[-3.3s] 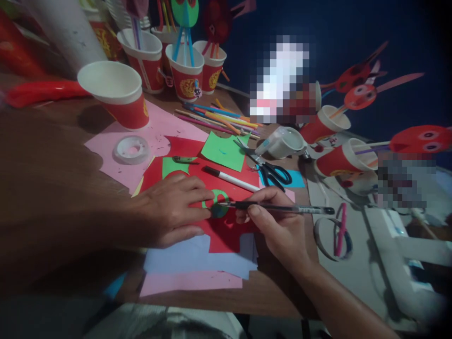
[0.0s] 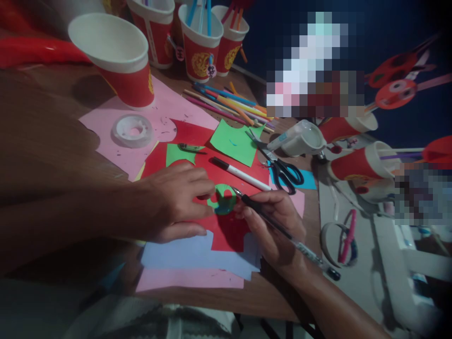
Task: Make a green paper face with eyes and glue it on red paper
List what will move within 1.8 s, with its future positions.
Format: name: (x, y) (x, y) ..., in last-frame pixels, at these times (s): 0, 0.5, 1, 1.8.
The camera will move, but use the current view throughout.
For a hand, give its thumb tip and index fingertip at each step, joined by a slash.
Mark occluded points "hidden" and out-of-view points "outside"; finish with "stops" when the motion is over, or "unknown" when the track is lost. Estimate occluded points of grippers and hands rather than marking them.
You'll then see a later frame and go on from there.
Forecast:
right hand: (245, 211)/(252, 201) (241, 216)/(248, 205) (240, 213)/(247, 204) (236, 222)/(241, 224)

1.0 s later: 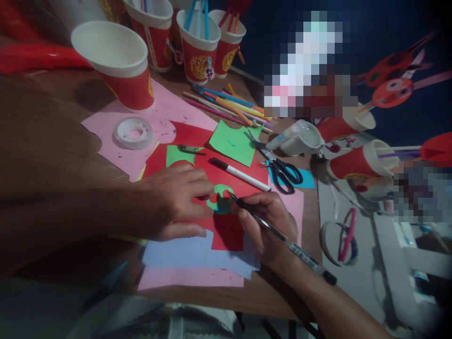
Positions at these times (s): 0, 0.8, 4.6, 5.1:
black gel pen with clear barrel: (281, 237) (279, 236) (266, 237) (279, 235)
right hand: (239, 212)/(246, 204) (235, 221)/(240, 223) (240, 219)/(237, 203) (238, 216)/(241, 206)

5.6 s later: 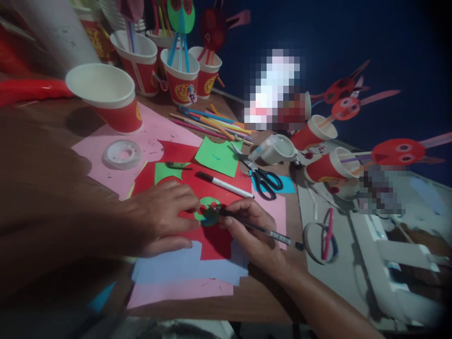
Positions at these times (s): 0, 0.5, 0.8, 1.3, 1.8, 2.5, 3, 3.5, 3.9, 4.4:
black gel pen with clear barrel: (258, 229) (261, 230) (264, 234) (263, 241) (260, 235) (263, 226) stops
right hand: (226, 219)/(227, 213) (226, 222)/(228, 216) (228, 226)/(230, 222) (226, 226)/(227, 220) (224, 228)/(226, 226) stops

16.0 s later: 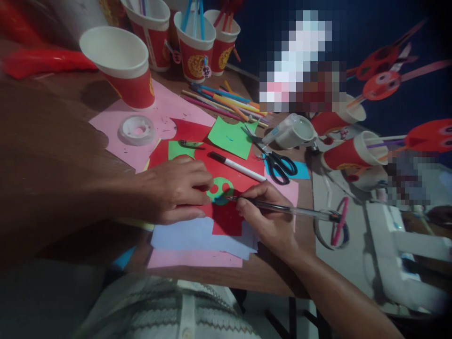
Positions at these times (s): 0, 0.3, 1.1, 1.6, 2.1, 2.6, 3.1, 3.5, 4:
black gel pen with clear barrel: (284, 209) (274, 212) (264, 212) (266, 213) (269, 212) (269, 212) (271, 211) stops
right hand: (239, 199)/(244, 201) (231, 207)/(237, 211) (225, 204)/(231, 209) (225, 205)/(233, 210) (228, 204)/(235, 208) stops

